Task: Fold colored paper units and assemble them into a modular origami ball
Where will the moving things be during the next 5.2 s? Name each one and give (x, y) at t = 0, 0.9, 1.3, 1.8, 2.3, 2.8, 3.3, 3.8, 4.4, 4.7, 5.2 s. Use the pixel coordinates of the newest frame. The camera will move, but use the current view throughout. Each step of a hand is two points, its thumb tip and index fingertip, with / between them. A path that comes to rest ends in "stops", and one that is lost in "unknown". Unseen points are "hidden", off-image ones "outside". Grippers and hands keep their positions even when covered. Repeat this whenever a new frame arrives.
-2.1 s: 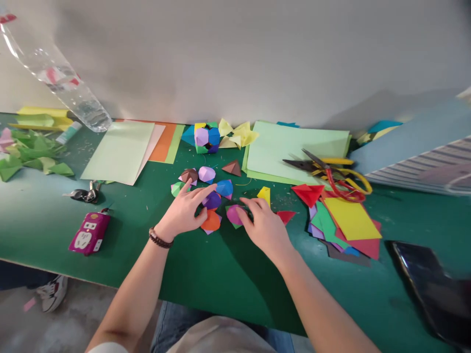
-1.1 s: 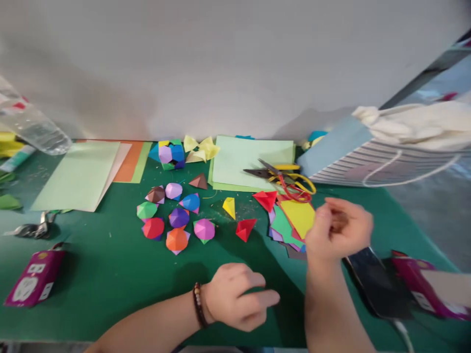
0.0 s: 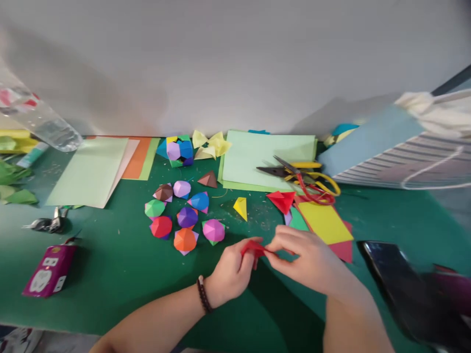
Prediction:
red folded paper unit: (254, 248) (248, 238) (251, 245) (252, 253) (256, 250) (257, 252) (256, 284) (254, 268) (252, 251) (248, 244) (272, 245)
yellow folded paper unit: (241, 207) (292, 198) (280, 248) (264, 247) (269, 244) (268, 245) (280, 284) (258, 299) (267, 247) (262, 242) (254, 243)
brown folded paper unit: (208, 179) (208, 179) (208, 179) (208, 179) (208, 179) (208, 179) (208, 179) (210, 179) (264, 204) stops
left hand: (253, 249)/(266, 246) (247, 235)/(258, 239) (245, 251)/(252, 229) (263, 264)/(257, 225) (254, 244)/(252, 227) (252, 239)/(252, 231) (259, 285)/(267, 259) (236, 291)/(256, 271) (259, 252)/(252, 231) (251, 245)/(248, 228) (258, 249)/(251, 229)
right hand: (271, 248)/(278, 259) (293, 208)/(296, 213) (288, 245)/(279, 251) (266, 235)/(255, 228) (273, 250)/(258, 229) (270, 251)/(257, 231) (248, 206)/(249, 198) (213, 184)/(211, 176) (293, 238)/(275, 215) (270, 245)/(262, 236) (267, 252)/(254, 235)

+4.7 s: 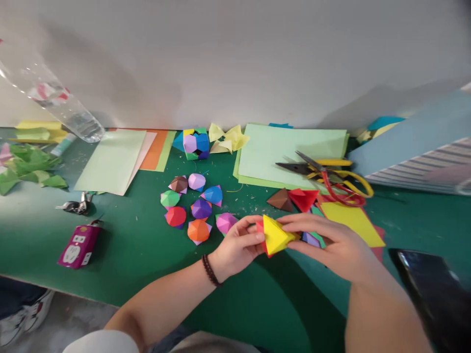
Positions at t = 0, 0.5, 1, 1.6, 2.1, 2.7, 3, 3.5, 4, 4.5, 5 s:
red folded paper unit: (261, 236) (287, 239) (290, 248) (277, 236) (267, 238) (265, 231) (263, 227) (267, 231) (270, 227) (287, 232) (316, 223)
yellow folded paper unit: (275, 236) (267, 237) (269, 244) (316, 227) (282, 239) (283, 238) (281, 232) (273, 223) (265, 219) (265, 216) (269, 231)
left hand: (265, 238)/(261, 222) (272, 242)/(264, 223) (280, 254)/(269, 231) (270, 240)/(262, 222) (272, 240)/(264, 221) (279, 247)/(267, 222) (272, 236)/(263, 219) (266, 231)/(266, 218) (268, 232)/(265, 221) (273, 232)/(266, 211) (269, 231)/(270, 216)
right hand: (284, 240)/(276, 230) (281, 246)/(268, 229) (273, 255)/(270, 233) (306, 241)/(314, 223) (286, 260)/(276, 235) (278, 248)/(275, 230) (273, 243)/(279, 223) (266, 244)/(261, 213) (275, 227)/(266, 219) (281, 242)/(274, 209) (318, 221)/(298, 202)

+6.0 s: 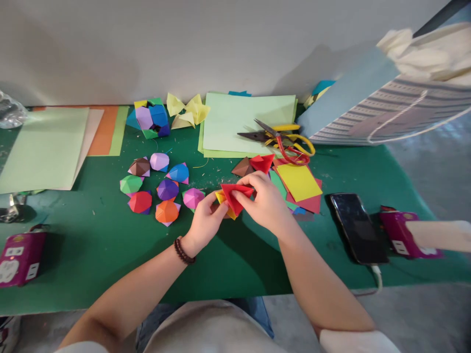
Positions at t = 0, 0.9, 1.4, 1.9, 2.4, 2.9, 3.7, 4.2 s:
red folded paper unit: (235, 196) (240, 209) (237, 206) (239, 196) (237, 194) (228, 193) (232, 194) (232, 198)
yellow folded paper unit: (224, 205) (231, 219) (225, 207) (227, 202) (221, 198) (215, 195) (225, 206) (226, 207)
left hand: (230, 202)/(233, 195) (233, 200)/(242, 209) (233, 206)/(235, 203) (225, 192)/(229, 191) (220, 194)/(224, 184) (222, 195)/(226, 189) (228, 200)/(222, 193) (227, 201)/(229, 192)
right hand: (235, 190)/(238, 190) (238, 203)/(233, 198) (237, 197)/(235, 196) (240, 188)/(241, 187) (238, 189)/(245, 187) (232, 190)/(230, 182) (232, 189)/(232, 187) (232, 192)/(233, 189)

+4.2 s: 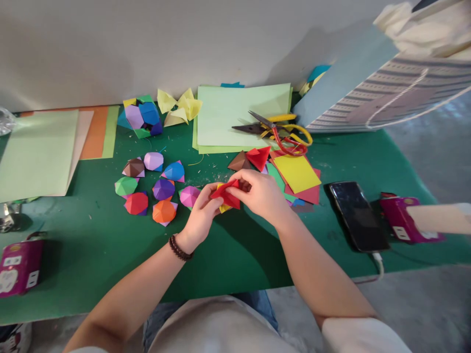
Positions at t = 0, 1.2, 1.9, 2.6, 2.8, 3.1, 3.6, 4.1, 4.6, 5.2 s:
red folded paper unit: (228, 194) (229, 206) (226, 206) (227, 207) (226, 207) (226, 205) (213, 216) (213, 220) (209, 213) (218, 198)
yellow folded paper unit: (223, 204) (232, 219) (235, 209) (227, 193) (226, 192) (232, 198) (219, 206) (220, 208) (217, 204) (229, 203)
left hand: (224, 198)/(225, 188) (226, 201)/(223, 201) (224, 197)/(223, 198) (224, 197)/(221, 194) (221, 196)/(218, 196) (222, 198)/(222, 191) (217, 208)/(220, 196) (222, 216)/(218, 194) (220, 204)/(217, 199) (221, 203)/(222, 194)
right hand: (229, 189)/(229, 186) (229, 195)/(224, 198) (230, 193)/(225, 196) (229, 193)/(229, 197) (228, 194)/(226, 196) (228, 193)/(229, 194) (228, 207)/(227, 212) (230, 209)/(229, 215) (225, 206)/(223, 213) (229, 192)/(230, 194)

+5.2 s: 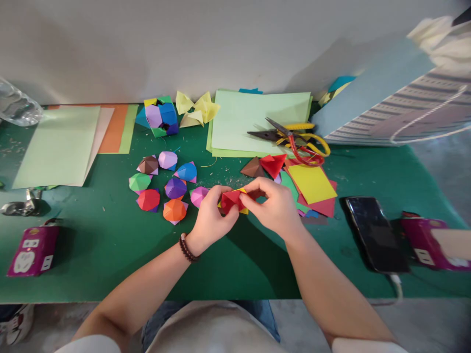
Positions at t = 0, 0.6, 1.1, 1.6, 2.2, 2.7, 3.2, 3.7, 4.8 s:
red folded paper unit: (230, 200) (235, 206) (239, 207) (241, 215) (241, 218) (239, 212) (235, 208) (235, 208) (229, 204)
yellow folded paper unit: (242, 206) (244, 212) (247, 216) (246, 222) (251, 222) (247, 216) (244, 210) (242, 209) hidden
left hand: (234, 205)/(235, 196) (231, 196)/(235, 199) (231, 198)/(236, 201) (233, 203)/(239, 206) (234, 201)/(237, 207) (231, 197)/(234, 201) (227, 195)/(231, 196) (229, 197)/(232, 196) (228, 200)/(235, 199)
right hand: (242, 195)/(244, 197) (239, 196)/(235, 191) (242, 189)/(239, 195) (241, 203)/(246, 206) (241, 203)/(242, 205) (241, 198)/(244, 205) (238, 195)/(236, 199) (241, 194)/(241, 201) (240, 196)/(242, 207)

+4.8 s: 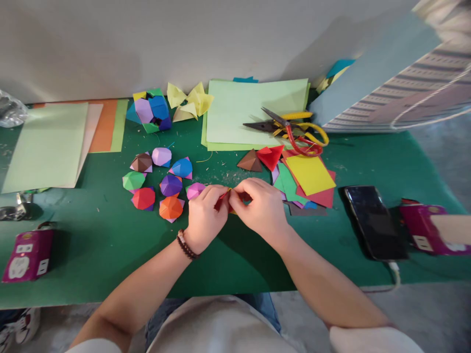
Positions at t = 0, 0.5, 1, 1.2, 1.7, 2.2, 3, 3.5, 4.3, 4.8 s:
red folded paper unit: (224, 200) (226, 200) (230, 197) (231, 196) (235, 193) (239, 195) (235, 196) (233, 189) (228, 193) (225, 196)
left hand: (224, 195)/(231, 194) (226, 197)/(232, 192) (229, 206)/(236, 194) (227, 203)/(235, 186) (234, 204)/(239, 185) (234, 204)/(230, 176) (238, 199)/(235, 187) (225, 186)/(227, 179) (222, 197)/(225, 183) (220, 195)/(224, 192)
right hand: (236, 191)/(238, 202) (236, 192)/(233, 200) (238, 193)/(231, 201) (235, 189)/(230, 195) (230, 185)/(232, 189) (237, 185)/(236, 188) (238, 187)/(236, 188) (236, 187)/(233, 181) (235, 194)/(226, 182) (228, 196)/(222, 186)

